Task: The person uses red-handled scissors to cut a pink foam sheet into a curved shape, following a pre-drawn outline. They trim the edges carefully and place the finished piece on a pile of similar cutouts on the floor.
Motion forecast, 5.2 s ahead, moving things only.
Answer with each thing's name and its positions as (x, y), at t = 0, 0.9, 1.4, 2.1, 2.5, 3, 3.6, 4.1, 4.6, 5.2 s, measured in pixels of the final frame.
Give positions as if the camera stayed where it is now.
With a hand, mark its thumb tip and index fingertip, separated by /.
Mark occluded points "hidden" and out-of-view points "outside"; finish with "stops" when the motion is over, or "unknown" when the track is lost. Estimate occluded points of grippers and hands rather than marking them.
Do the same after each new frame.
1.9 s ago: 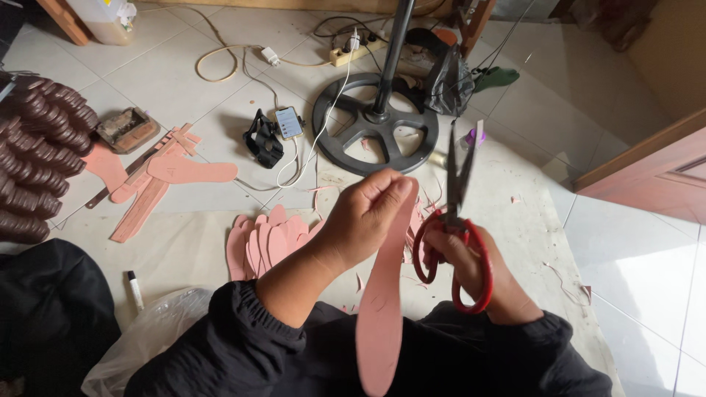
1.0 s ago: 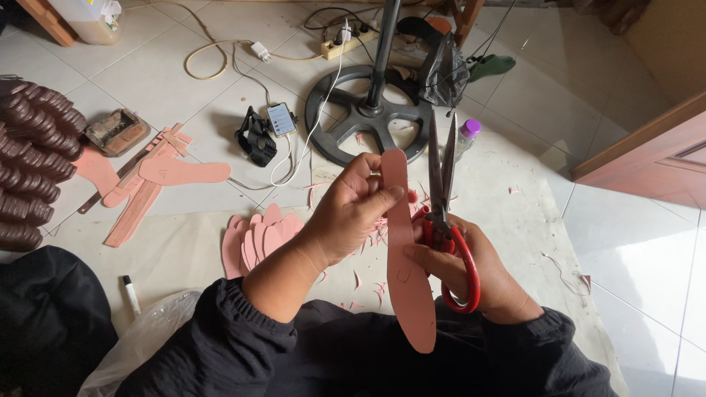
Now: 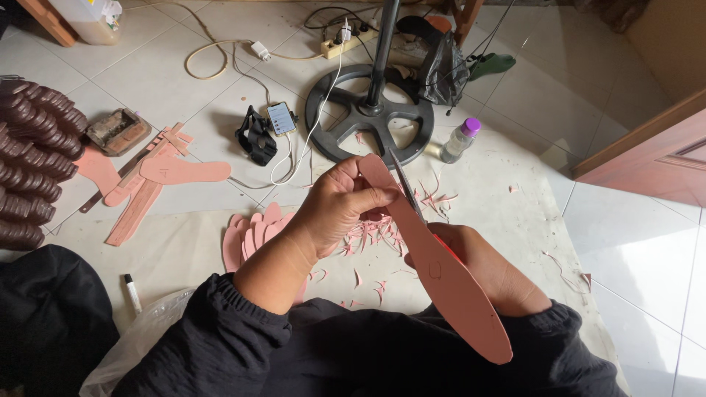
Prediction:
red-handled scissors: (422, 218) (396, 189) (501, 181) (519, 206) (536, 226) (569, 251) (569, 287) (574, 288) (570, 276) (552, 288)
pink foam insole cutout: (435, 262) (436, 261) (418, 188) (302, 195) (260, 252) stops
pile of pink foam scraps: (377, 229) (377, 229) (377, 229) (377, 229) (377, 229) (377, 229) (371, 209) (368, 216) (377, 212) (383, 224)
long pink foam offcut strip: hidden hidden (411, 219) (411, 219) (411, 219) (411, 219) (398, 203) (384, 221) (419, 234) (419, 241)
left hand: (389, 192)/(389, 177) (387, 193)/(384, 180) (356, 161)/(351, 145) (266, 208)/(265, 202) (251, 267)/(239, 250) (421, 220)/(413, 212) (411, 245)/(393, 224) (378, 249)/(380, 239) (403, 250)/(389, 229) (379, 254)/(340, 238)
right hand: (419, 267)/(406, 244) (419, 262)/(423, 265) (508, 176)/(465, 190) (528, 180)/(520, 197) (552, 198)/(533, 208) (618, 237)/(584, 248) (625, 271)/(584, 275) (624, 264)/(581, 270) (615, 255)/(596, 267) (599, 270)/(587, 280)

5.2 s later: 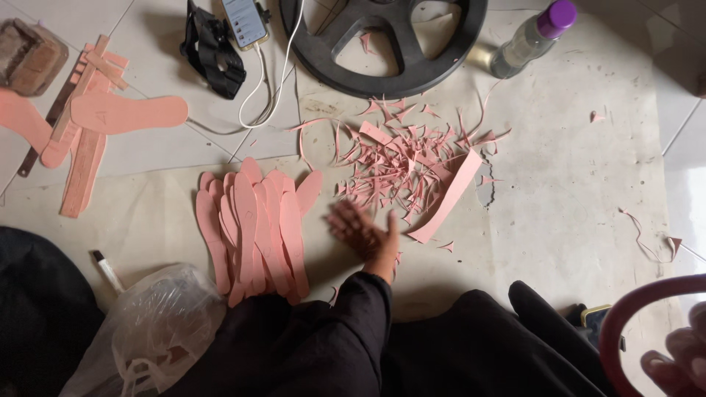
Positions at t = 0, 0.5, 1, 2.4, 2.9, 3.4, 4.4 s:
red-handled scissors: (651, 314) (647, 311) (643, 308) hidden (575, 204) (525, 178) (620, 195)
clear plastic bag: (154, 329) (154, 329) (154, 329) (154, 329) (154, 329) (154, 329) (395, 249)
pile of pink foam scraps: (403, 171) (400, 168) (444, 161) (448, 175) stops
long pink foam offcut strip: (449, 198) (449, 198) (473, 203) (480, 203) stops
left hand: (397, 208)/(348, 190) (351, 114)/(307, 105) (479, 166)/(439, 129) (325, 197)/(253, 185) (315, 220)/(259, 203) (219, 268)/(143, 266) (352, 181)/(352, 190)

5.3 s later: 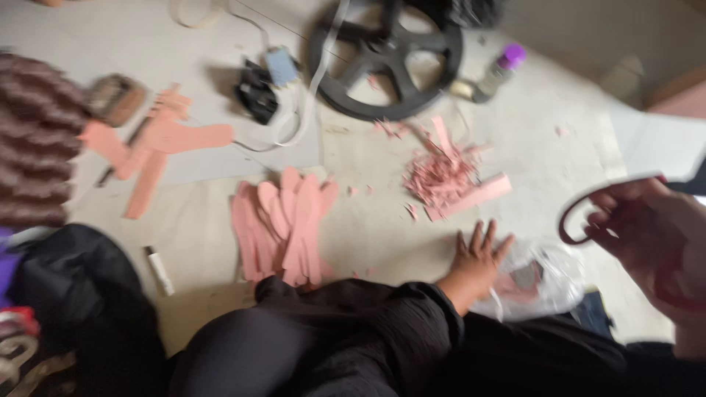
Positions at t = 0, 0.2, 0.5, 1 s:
red-handled scissors: (629, 221) (671, 215) (677, 223) outside
clear plastic bag: (532, 282) (529, 279) (524, 282) (488, 273)
left hand: (506, 288)/(522, 217) (498, 233)/(490, 232) (531, 249)/(520, 253) (529, 297)/(522, 291)
right hand: (650, 186)/(618, 194) (634, 212)/(606, 217) (637, 207)/(596, 211) (697, 254)/(637, 248)

